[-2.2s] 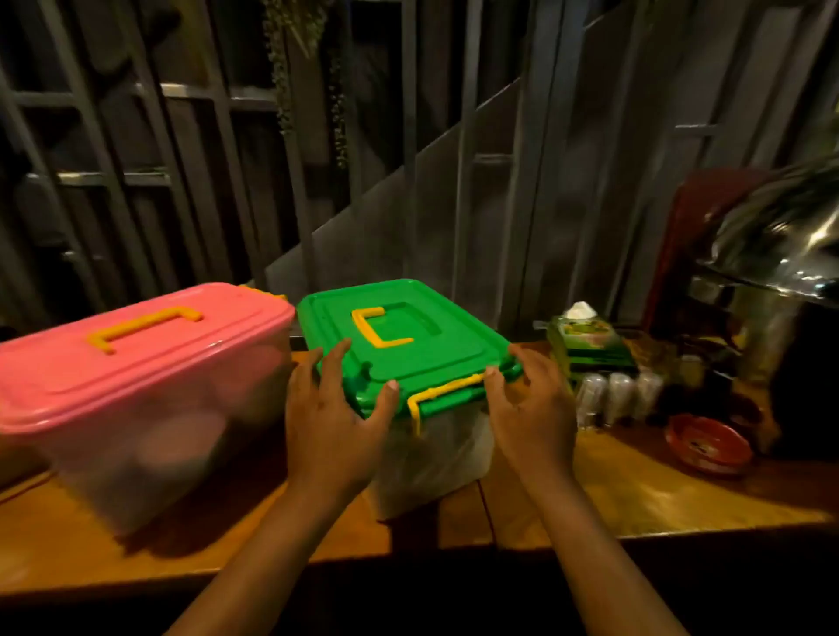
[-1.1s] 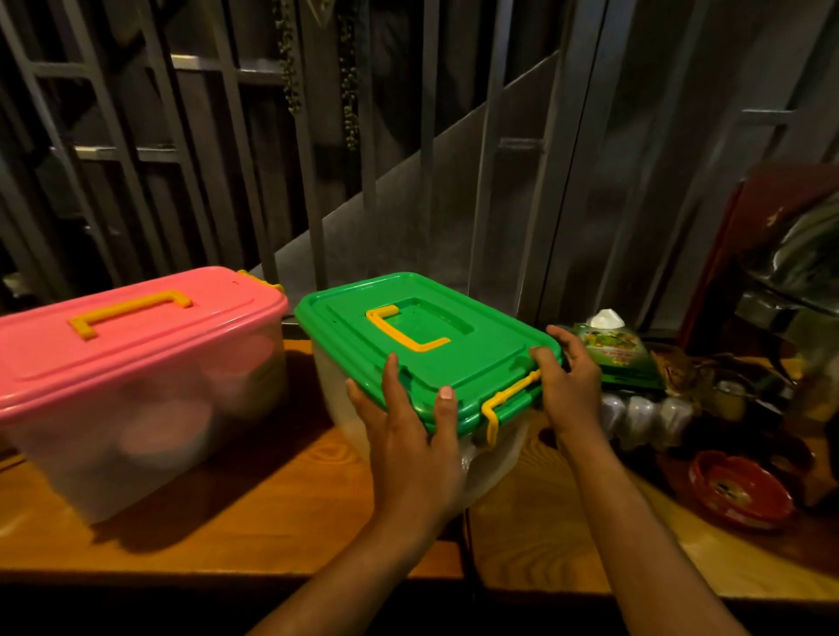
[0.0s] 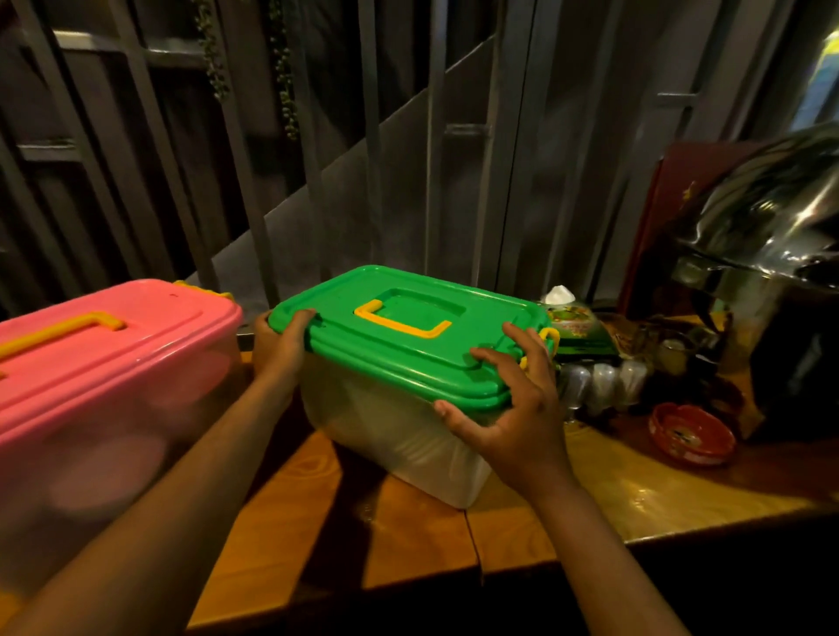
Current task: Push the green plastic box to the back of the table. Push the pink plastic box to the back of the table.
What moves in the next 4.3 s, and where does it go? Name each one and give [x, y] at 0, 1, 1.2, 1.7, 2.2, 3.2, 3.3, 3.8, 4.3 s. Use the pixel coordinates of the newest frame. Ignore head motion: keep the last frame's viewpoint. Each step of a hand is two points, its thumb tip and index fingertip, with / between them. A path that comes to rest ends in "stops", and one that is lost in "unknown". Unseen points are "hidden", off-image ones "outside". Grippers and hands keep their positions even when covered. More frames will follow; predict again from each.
green-lidded plastic box: [410, 371] [446, 320] [445, 311] [444, 297] [445, 297] [373, 299] stops
pink-lidded plastic box: [105, 413] [105, 413] [105, 413] [105, 413] [105, 413] [105, 413] [117, 409] [115, 412] [202, 379]
left hand: [308, 310]/[286, 312] [373, 289]/[331, 294] [370, 286]/[331, 289] [378, 270]/[341, 276] [377, 263]/[349, 279] [2, 440]/outside outside outside [29, 393]/outside
right hand: [439, 401]/[469, 356] [502, 313]/[520, 281] [500, 303]/[516, 274] [493, 289]/[510, 264] [494, 288]/[509, 264] [141, 368]/[168, 330] [126, 358]/[155, 323] [160, 329]/[180, 308] [171, 377]/[234, 335]

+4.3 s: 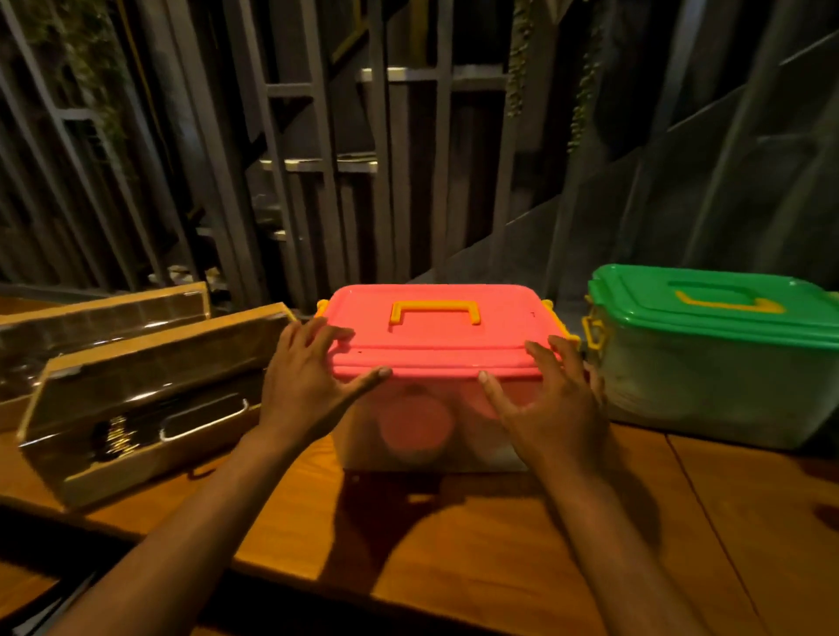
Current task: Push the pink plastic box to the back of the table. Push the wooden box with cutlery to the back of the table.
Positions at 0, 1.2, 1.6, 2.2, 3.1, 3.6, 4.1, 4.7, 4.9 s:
pink-lidded plastic box: [439, 371] [483, 328] stops
wooden box with black chopsticks: [157, 404] [157, 404] [157, 404] [157, 404] [114, 394] [134, 386] [165, 384] [184, 380] [189, 379]
left hand: [383, 365]/[349, 336] [453, 312]/[420, 284] [451, 310]/[420, 282] [368, 347]/[361, 334] [52, 392]/[59, 385] [111, 400]/[98, 393] [121, 357]/[100, 360] [169, 374]/[148, 367] [182, 374]/[160, 364]
right hand: [488, 377]/[528, 346] [509, 318]/[548, 292] [509, 316]/[550, 289] [404, 334]/[423, 311] [177, 399]/[221, 364] [198, 376]/[260, 350] [147, 426]/[227, 367] [201, 433]/[241, 372] [194, 429]/[249, 368]

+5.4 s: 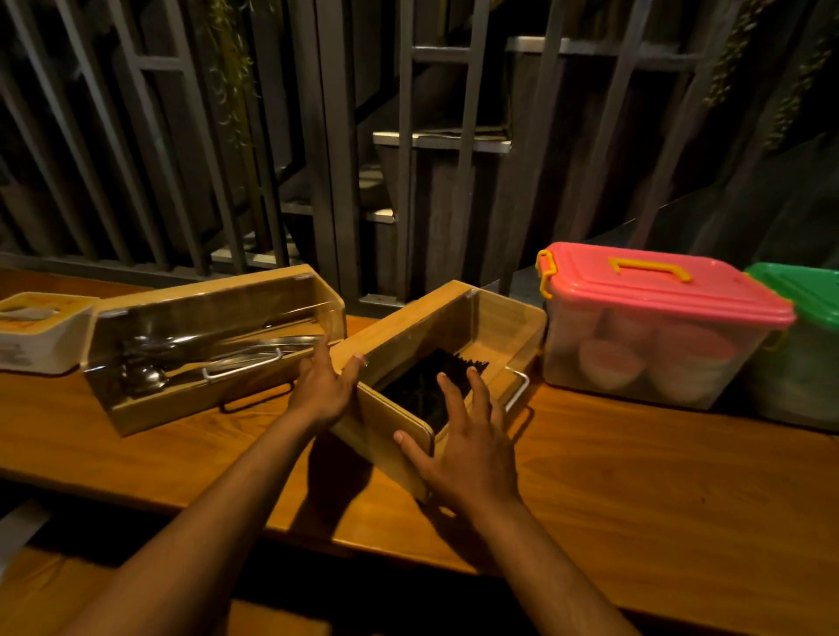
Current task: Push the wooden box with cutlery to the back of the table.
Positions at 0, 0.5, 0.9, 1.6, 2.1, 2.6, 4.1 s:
wooden box with black chopsticks: [433, 380] [420, 378] [416, 379] [411, 370] [419, 368] [425, 365] [439, 332]
left hand: [357, 352]/[328, 333] [261, 373]/[263, 309] [258, 374]/[260, 308] [254, 366]/[255, 317] [347, 389]/[341, 361] [388, 373]/[358, 355] [389, 330]/[363, 296]
right hand: [399, 426]/[441, 368] [397, 416]/[433, 360] [391, 410]/[430, 358] [353, 397]/[407, 349] [380, 373]/[405, 350] [467, 330]/[489, 309] [474, 341]/[523, 317]

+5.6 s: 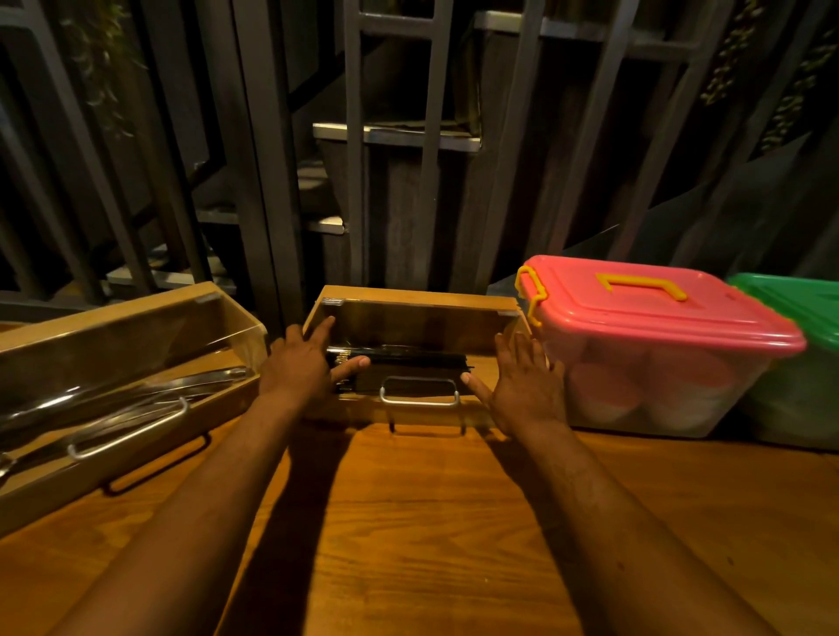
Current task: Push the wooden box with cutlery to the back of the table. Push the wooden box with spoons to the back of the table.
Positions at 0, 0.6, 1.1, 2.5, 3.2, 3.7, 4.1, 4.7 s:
wooden box with spoons: [118, 396] [118, 396] [118, 396] [87, 406] [118, 394] [140, 382] [158, 374] [200, 350]
left hand: [363, 357]/[328, 316] [363, 355]/[329, 312] [359, 368]/[332, 328] outside outside outside outside [74, 358]/[56, 303]
right hand: [469, 368]/[501, 330] [466, 366]/[500, 329] [451, 368]/[484, 329] [19, 485]/[81, 444] [108, 395]/[160, 355] [101, 393]/[196, 343] [104, 405]/[198, 345] [181, 369]/[246, 316]

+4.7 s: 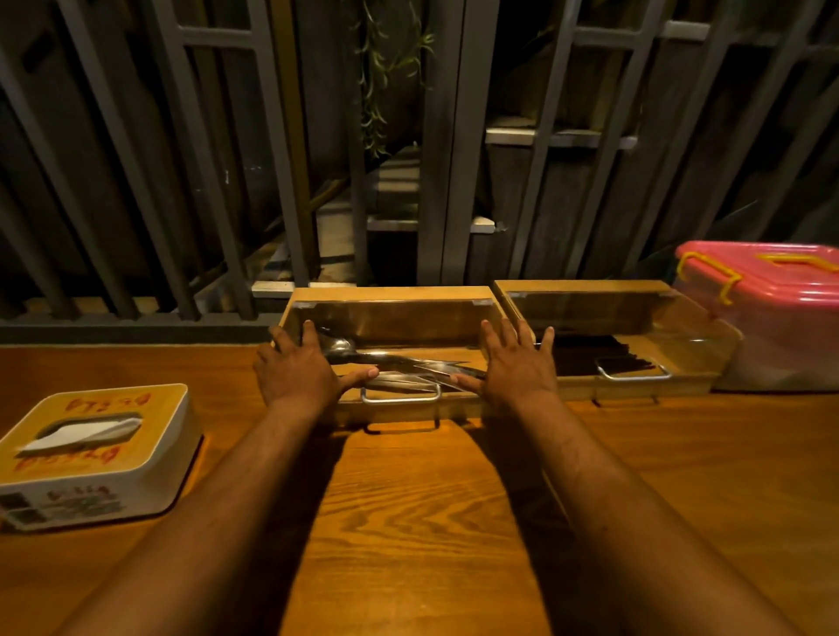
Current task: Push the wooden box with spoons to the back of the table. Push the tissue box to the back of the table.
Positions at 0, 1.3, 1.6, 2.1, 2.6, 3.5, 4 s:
wooden box with spoons: [397, 354] [405, 341] [418, 342] stops
white tissue box with yellow lid: [94, 454] [94, 454] [94, 454] [94, 454] [129, 430] [229, 341] [231, 337]
left hand: [376, 368]/[306, 319] [374, 372]/[348, 335] [287, 444]/[273, 420] [36, 504]/[27, 454] [76, 457]/[76, 427] [196, 358]/[199, 333] [198, 354]/[201, 329]
right hand: [452, 370]/[485, 316] [428, 365]/[450, 320] [330, 437]/[348, 389] [91, 498]/[125, 432] [131, 479]/[144, 437] [245, 365]/[250, 348] [246, 372]/[247, 341]

